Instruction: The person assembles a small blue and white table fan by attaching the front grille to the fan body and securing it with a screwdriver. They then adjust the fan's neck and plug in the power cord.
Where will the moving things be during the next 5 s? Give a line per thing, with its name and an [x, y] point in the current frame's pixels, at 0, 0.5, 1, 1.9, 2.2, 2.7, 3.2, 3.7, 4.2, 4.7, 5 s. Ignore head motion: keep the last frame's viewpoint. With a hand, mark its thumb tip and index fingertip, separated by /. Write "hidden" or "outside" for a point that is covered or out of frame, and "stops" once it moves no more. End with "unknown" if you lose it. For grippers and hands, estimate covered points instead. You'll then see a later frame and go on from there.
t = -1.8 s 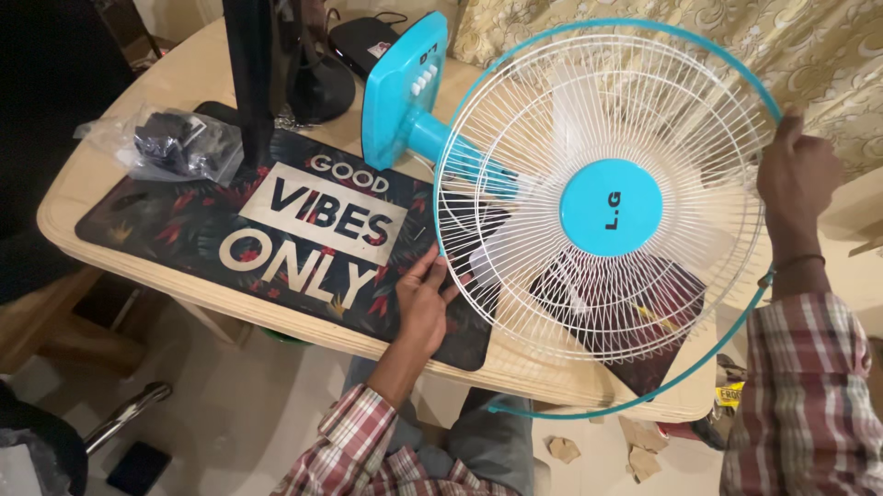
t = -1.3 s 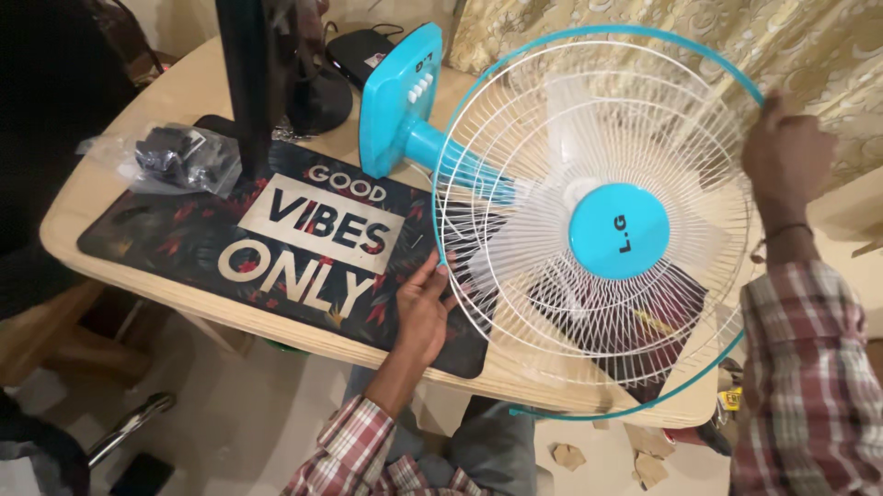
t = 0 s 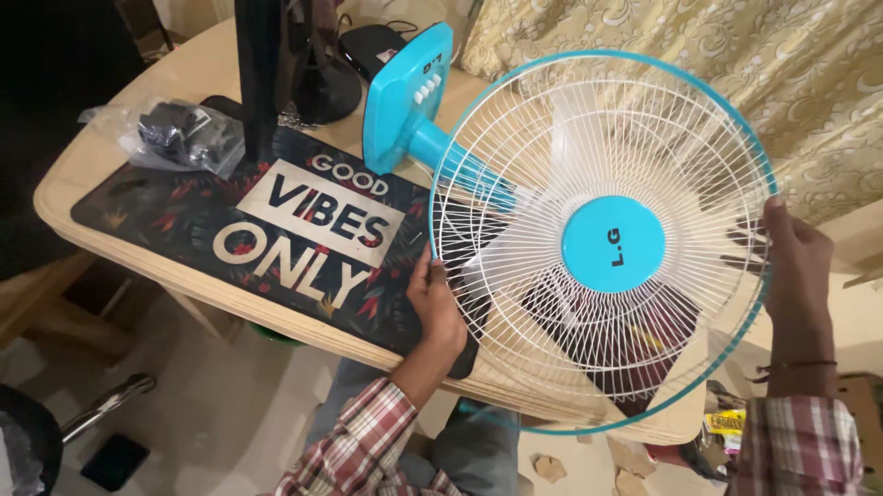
blue and white table fan: [531, 204] [528, 203] [532, 201] [530, 200] [534, 199] [528, 199] [522, 201] [515, 199] stops
white front grille with blue cap: [613, 244] [605, 230] [614, 222] [612, 220] [610, 221] [602, 226] [605, 228] [599, 236] [602, 242] [601, 241] [596, 229]
blue plastic rim ring: [603, 241] [600, 235] [604, 235] [598, 231] [599, 231] [589, 238] [547, 260] [543, 257] [548, 251] stops
right hand: [776, 206]/[750, 224] [768, 175]/[763, 210] [777, 158]/[761, 195] [773, 156]/[749, 190] [779, 162]/[756, 205] [786, 181]/[774, 189] [602, 59]/[612, 48] [440, 129]/[442, 127] [468, 134]/[451, 127] [474, 140]/[452, 128] [462, 136]/[450, 126]

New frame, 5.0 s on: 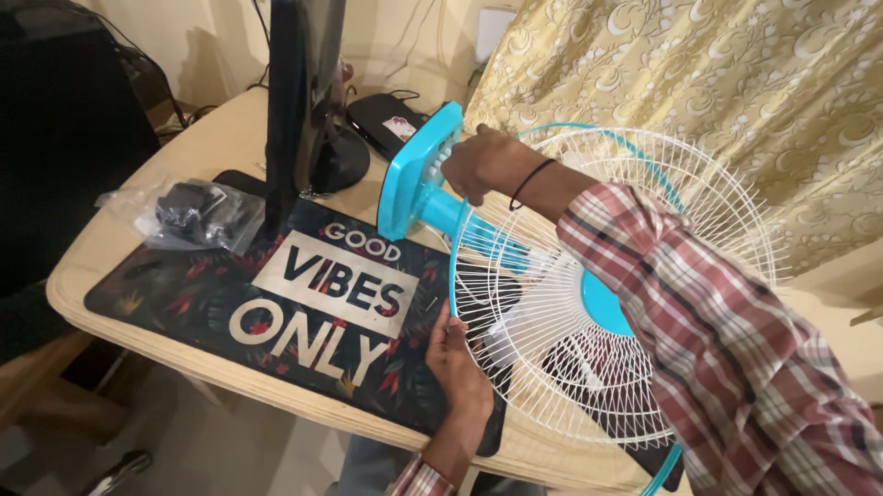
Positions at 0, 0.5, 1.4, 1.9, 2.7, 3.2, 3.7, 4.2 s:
blue plastic rim ring: [577, 310] [571, 311] [585, 310] [604, 312] [608, 313] [608, 311] [616, 309] [621, 308]
right hand: [482, 205]/[470, 196] [477, 211]/[467, 202] [474, 209]/[470, 203] [474, 201]/[472, 197] [513, 154]/[506, 160] [553, 127]/[557, 133] [633, 111]/[623, 118] [708, 137]/[693, 136]

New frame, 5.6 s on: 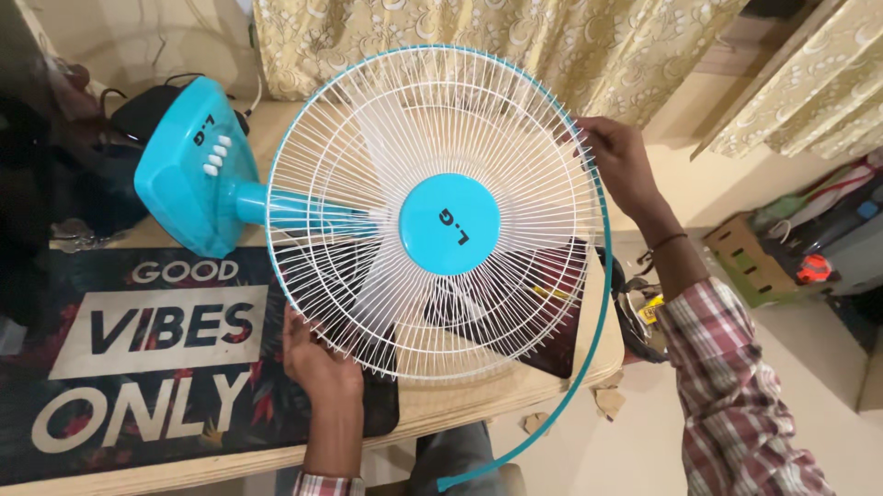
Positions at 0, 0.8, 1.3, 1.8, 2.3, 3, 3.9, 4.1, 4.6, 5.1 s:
white front grille with blue cap: [448, 225] [447, 220] [443, 218] [437, 172] [441, 160] [445, 150] [444, 149] [443, 146] [446, 151] [452, 150]
blue plastic rim ring: [439, 255] [431, 250] [427, 241] [420, 230] [426, 207] [430, 198] [433, 196] [433, 194] [438, 199] [447, 196]
left hand: [303, 314]/[294, 293] [304, 316]/[296, 296] [306, 312]/[302, 292] [293, 277]/[294, 251] [295, 272]/[282, 255] [296, 260]/[285, 239] [299, 267]/[292, 252] [302, 267]/[295, 262] [306, 274]/[300, 274] [310, 275]/[309, 269]
right hand: [580, 136]/[569, 130] [604, 196]/[597, 179] [597, 261]/[589, 248] [589, 251]/[587, 228] [588, 257]/[587, 231] [555, 298]/[574, 262] [545, 304]/[563, 282] [545, 299]/[548, 284] [544, 303]/[546, 290] [549, 304]/[548, 289]

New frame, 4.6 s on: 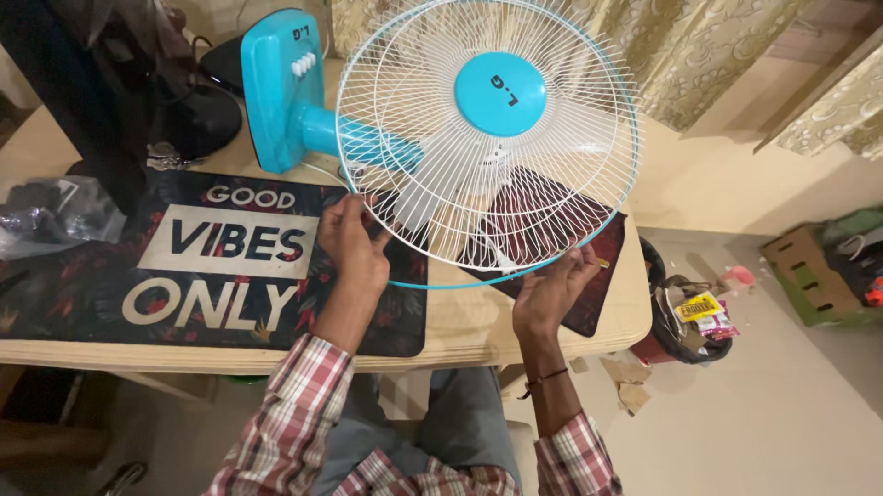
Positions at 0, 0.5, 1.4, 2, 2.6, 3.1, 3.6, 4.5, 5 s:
left hand: [360, 199]/[355, 199] [364, 199]/[363, 195] [368, 194]/[358, 191] [363, 190]/[360, 190] [357, 190]/[362, 198] [397, 236]/[372, 200] [384, 208]/[366, 190] [375, 202]/[363, 193] [373, 202]/[365, 190]
right hand: [576, 250]/[580, 240] [581, 252]/[582, 240] [596, 233]/[606, 216] [594, 233]/[611, 210] [595, 232]/[609, 209] [597, 231]/[608, 211] [599, 232]/[609, 210] [602, 231]/[606, 211] [605, 229]/[616, 212]

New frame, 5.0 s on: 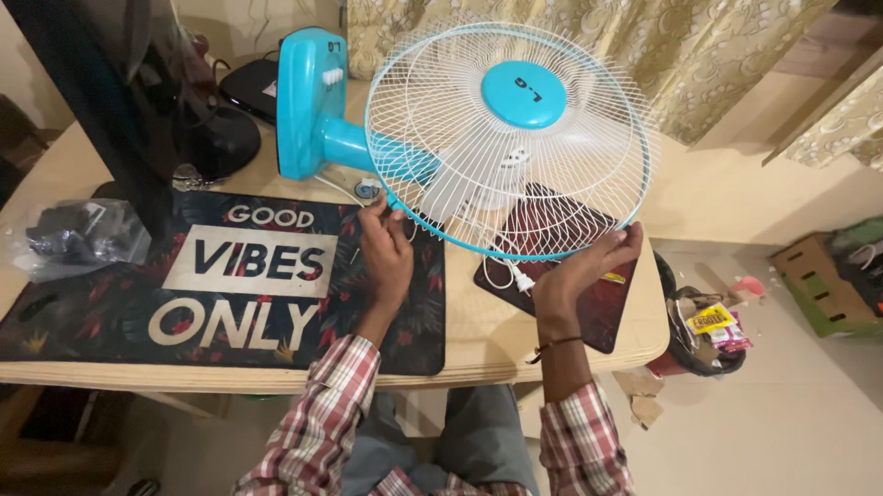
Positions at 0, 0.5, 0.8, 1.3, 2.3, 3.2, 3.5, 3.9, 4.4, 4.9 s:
blue plastic rim ring: [508, 143] [501, 144] [496, 130] [496, 132] [498, 145] [502, 141] stops
small metal screw: [355, 255] [355, 255] [355, 255] hidden hidden [434, 233] [435, 235] hidden hidden hidden
left hand: [395, 213]/[387, 202] [398, 213]/[388, 201] [409, 214]/[397, 208] [419, 211]/[407, 202] [425, 221]/[411, 214] [426, 222]/[414, 214] [425, 227]/[416, 216] [426, 227]/[414, 218] [431, 227]/[416, 217] [433, 228]/[418, 221]
right hand: [621, 235]/[631, 219] [621, 247]/[624, 236] [581, 303]/[581, 294] [511, 292]/[512, 284] [423, 287]/[428, 269] [446, 239]/[447, 231] [446, 239]/[446, 232] [447, 236]/[457, 237] [449, 236]/[451, 239] [446, 238]/[450, 244]

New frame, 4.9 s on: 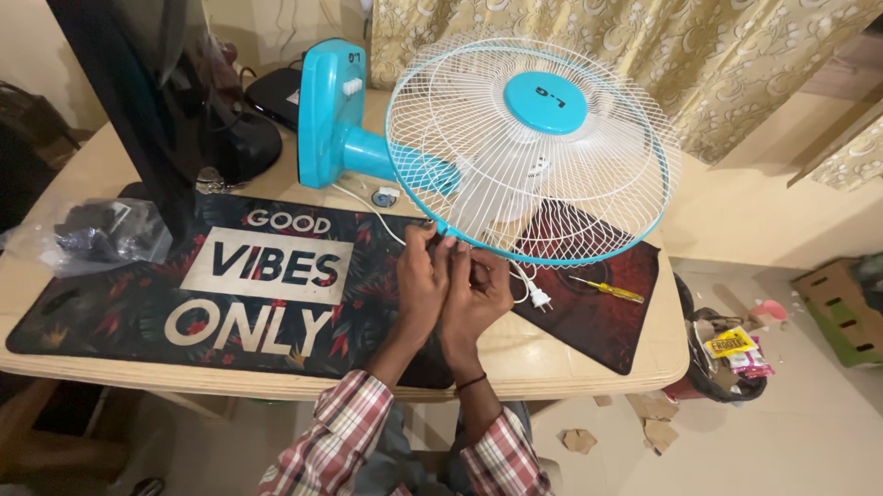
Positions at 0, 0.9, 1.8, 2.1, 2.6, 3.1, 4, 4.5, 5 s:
right hand: [463, 248]/[466, 253] [465, 250]/[468, 252] [467, 252]/[471, 250] [465, 253]/[465, 256] [464, 253]/[466, 254] [463, 256]/[461, 253] [449, 264]/[453, 251] [446, 261]/[452, 248] [442, 253]/[457, 251]

